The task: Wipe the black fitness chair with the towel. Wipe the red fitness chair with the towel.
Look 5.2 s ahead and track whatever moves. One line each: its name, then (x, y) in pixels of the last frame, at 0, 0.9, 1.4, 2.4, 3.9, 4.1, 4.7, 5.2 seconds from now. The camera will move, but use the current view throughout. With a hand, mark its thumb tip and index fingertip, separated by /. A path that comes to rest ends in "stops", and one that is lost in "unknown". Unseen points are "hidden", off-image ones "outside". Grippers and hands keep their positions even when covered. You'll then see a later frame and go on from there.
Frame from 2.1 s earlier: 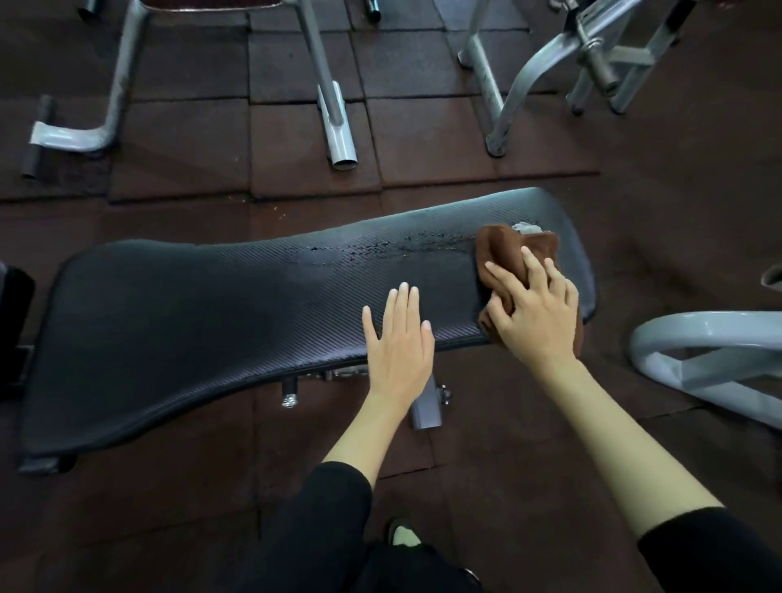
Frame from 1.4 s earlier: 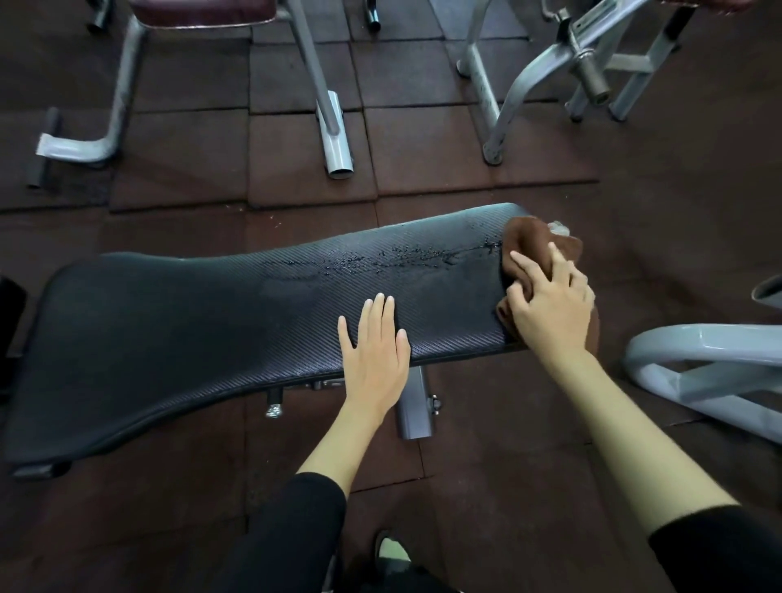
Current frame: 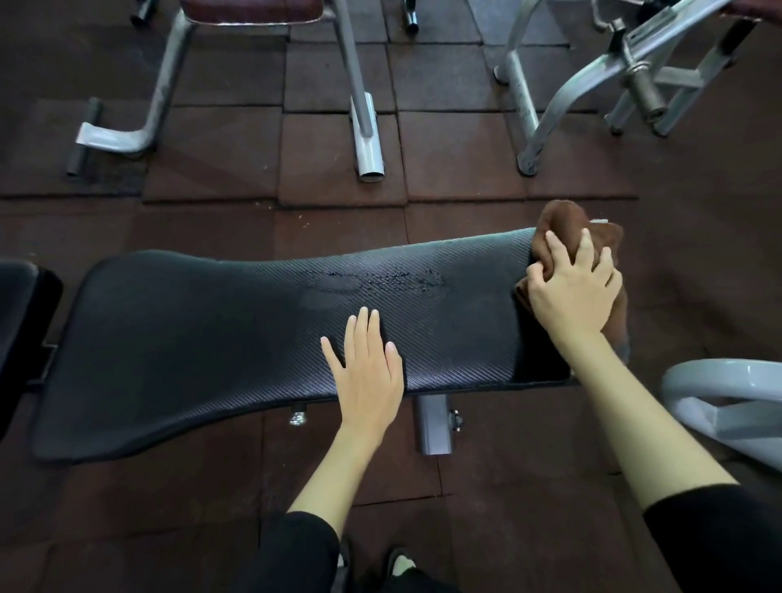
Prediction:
brown towel: (578, 264) (473, 278) (347, 277) (321, 270) (229, 382) (148, 411) outside hidden
left hand: (386, 345)/(371, 316) (308, 351)/(296, 325) (266, 353)/(252, 325) (249, 360)/(235, 335) (122, 402)/(112, 371) (5, 447)/(21, 408) outside unknown
right hand: (536, 270)/(549, 241) (438, 291)/(448, 261) (313, 292)/(326, 269) (289, 286)/(299, 262) (202, 382)/(200, 336) (111, 408)/(106, 352) outside unknown

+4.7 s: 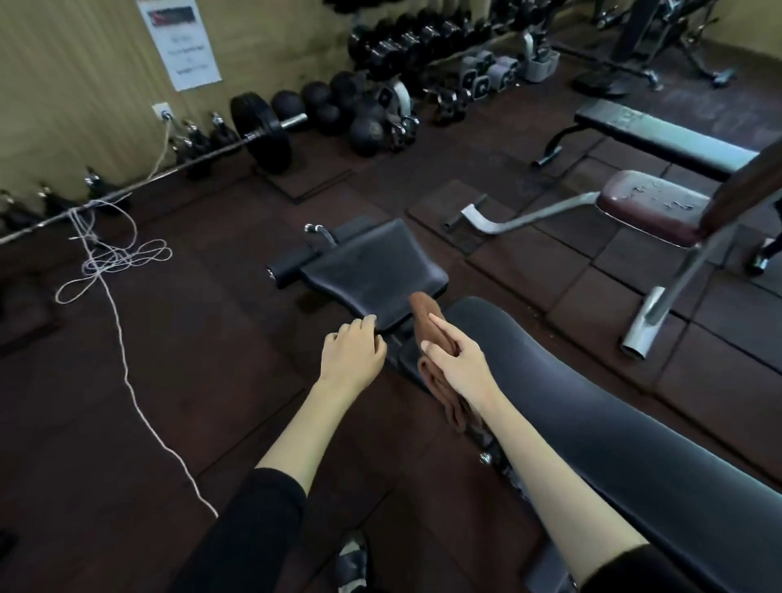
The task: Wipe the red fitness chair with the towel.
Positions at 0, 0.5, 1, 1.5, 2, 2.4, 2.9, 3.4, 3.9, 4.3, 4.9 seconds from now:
brown towel: (437, 355) (322, 296) (252, 212) (189, 164) (165, 119) (195, 87) (241, 61) (287, 53) (366, 53) (424, 59) (485, 77)
left hand: (377, 335)/(370, 316) (260, 292)/(263, 293) (197, 224)/(199, 233) (145, 171)/(147, 179) (132, 121)/(137, 129) (175, 87)/(179, 94) (231, 58)/(236, 65) (286, 48)/(291, 54) (369, 46)/(373, 53) (431, 52)/(434, 59) (499, 62)/(498, 70)
right hand: (422, 345)/(426, 316) (309, 294)/(312, 267) (240, 213)/(238, 194) (177, 163)/(174, 146) (156, 119)/(160, 105) (189, 89)/(194, 76) (237, 61)/(246, 50) (283, 51)/(296, 46) (363, 50)/(376, 48) (425, 54)/(438, 53) (488, 73)/(501, 75)

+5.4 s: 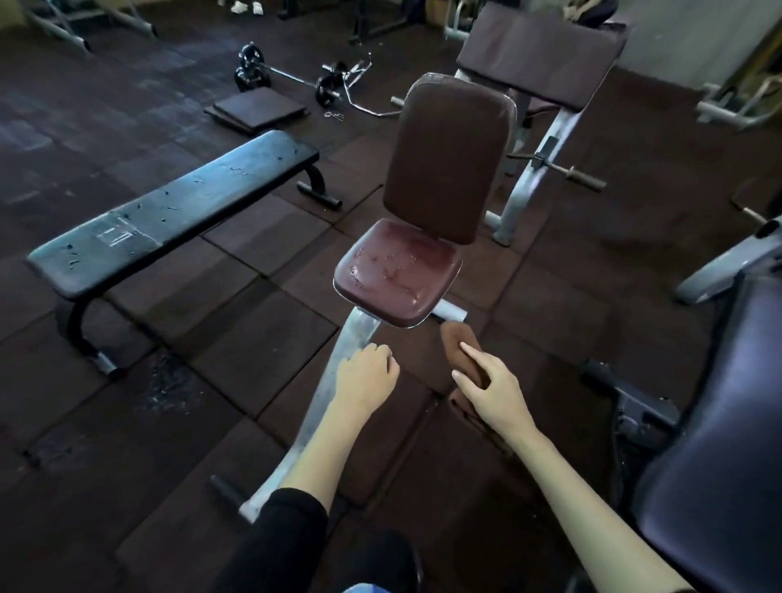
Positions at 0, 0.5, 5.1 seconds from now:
brown towel: (470, 379) (464, 287) (396, 283)
left hand: (390, 354)/(386, 356) (410, 286)/(405, 290) (375, 311)/(363, 307)
right hand: (454, 374)/(460, 345) (455, 289)/(458, 261) (385, 291)/(375, 282)

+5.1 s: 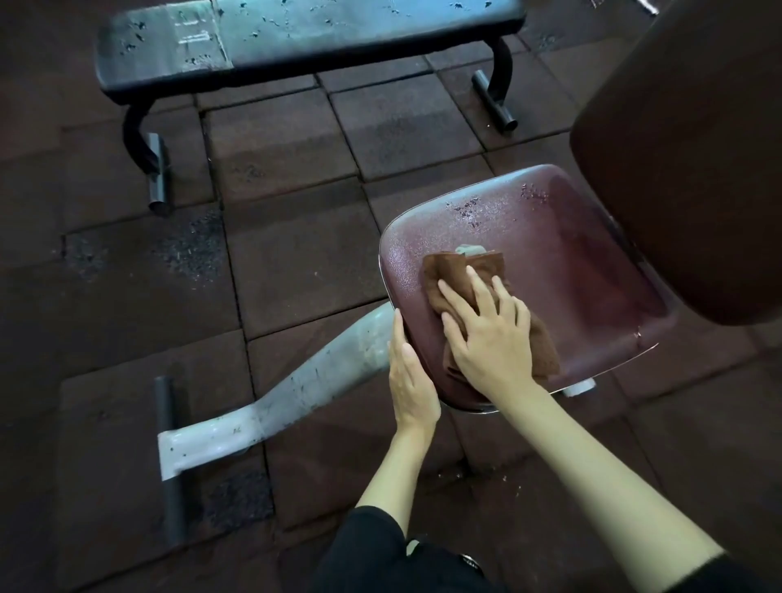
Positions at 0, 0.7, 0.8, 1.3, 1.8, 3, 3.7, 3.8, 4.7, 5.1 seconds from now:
brown towel: (483, 312) (506, 219) (503, 214) (476, 214) (528, 263) (559, 214) (553, 282) (555, 299) (614, 338) (638, 321)
left hand: (403, 341)/(396, 315) (413, 271)/(391, 239) (413, 265)/(391, 235) (424, 259)/(398, 229) (452, 251)/(433, 227) (477, 248)/(465, 219) (482, 263)/(475, 238) (487, 279)/(481, 251) (531, 315)/(523, 281) (538, 307)/(525, 272)
right hand: (448, 314)/(444, 284) (473, 217)/(471, 197) (471, 211)/(474, 190) (445, 217)/(442, 196) (498, 266)/(494, 242) (534, 206)/(539, 182) (522, 284)/(520, 259) (522, 303)/(520, 274) (597, 351)/(597, 318) (621, 310)/(624, 284)

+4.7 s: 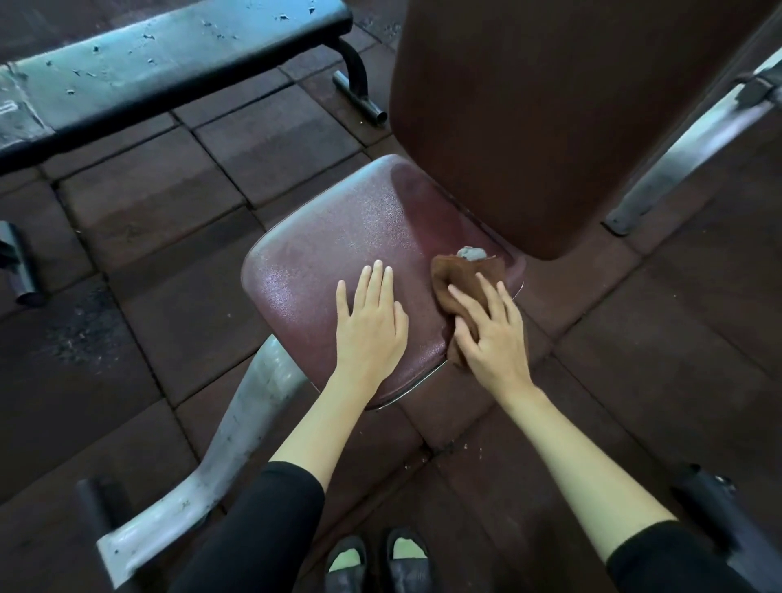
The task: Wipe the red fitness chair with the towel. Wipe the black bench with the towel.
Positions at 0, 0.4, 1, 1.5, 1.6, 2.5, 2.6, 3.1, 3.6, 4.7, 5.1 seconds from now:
brown towel: (473, 300) (491, 277) (468, 258) (415, 291) (405, 310) (312, 364) (274, 369) outside hidden hidden hidden
left hand: (393, 304)/(383, 274) (399, 294)/(384, 264) (374, 290)/(361, 263) (334, 311)/(319, 284) (328, 314)/(313, 285) (193, 352)/(197, 323) (134, 369)/(151, 338) outside unknown
right hand: (461, 317)/(456, 286) (473, 273)/(474, 248) (451, 268)/(436, 240) (385, 308)/(380, 278) (381, 327)/(369, 298) (273, 350)/(275, 296) (228, 355)/(230, 289) outside unknown

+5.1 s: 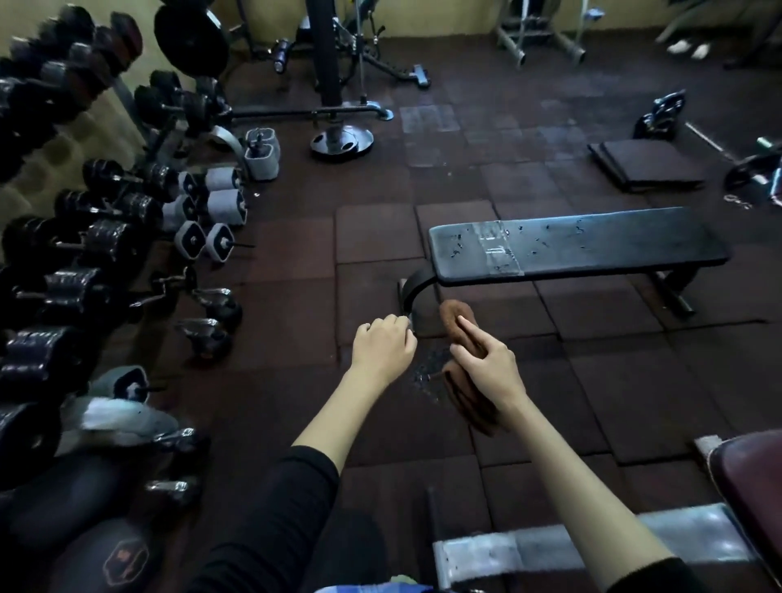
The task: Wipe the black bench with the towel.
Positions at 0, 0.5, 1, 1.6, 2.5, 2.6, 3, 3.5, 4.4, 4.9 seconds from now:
brown towel: (469, 364) (455, 295) (494, 253) (561, 213) (483, 258) (477, 263) (480, 246) (471, 256) (466, 237) (441, 245)
left hand: (406, 330)/(404, 325) (412, 255)/(413, 254) (454, 225)/(454, 227) (516, 197)/(511, 200) (459, 257)/(452, 256) (455, 263)/(446, 259) (449, 267)/(438, 261) (447, 266)/(435, 260) (447, 266)/(435, 260) (447, 268)/(433, 267)
right hand: (452, 347)/(457, 318) (446, 278)/(458, 259) (486, 237)/(498, 223) (549, 206)/(549, 193) (472, 262)/(476, 244) (468, 268)/(470, 252) (470, 244)/(471, 235) (464, 260)/(460, 249) (457, 238)/(455, 230) (432, 250)/(426, 245)

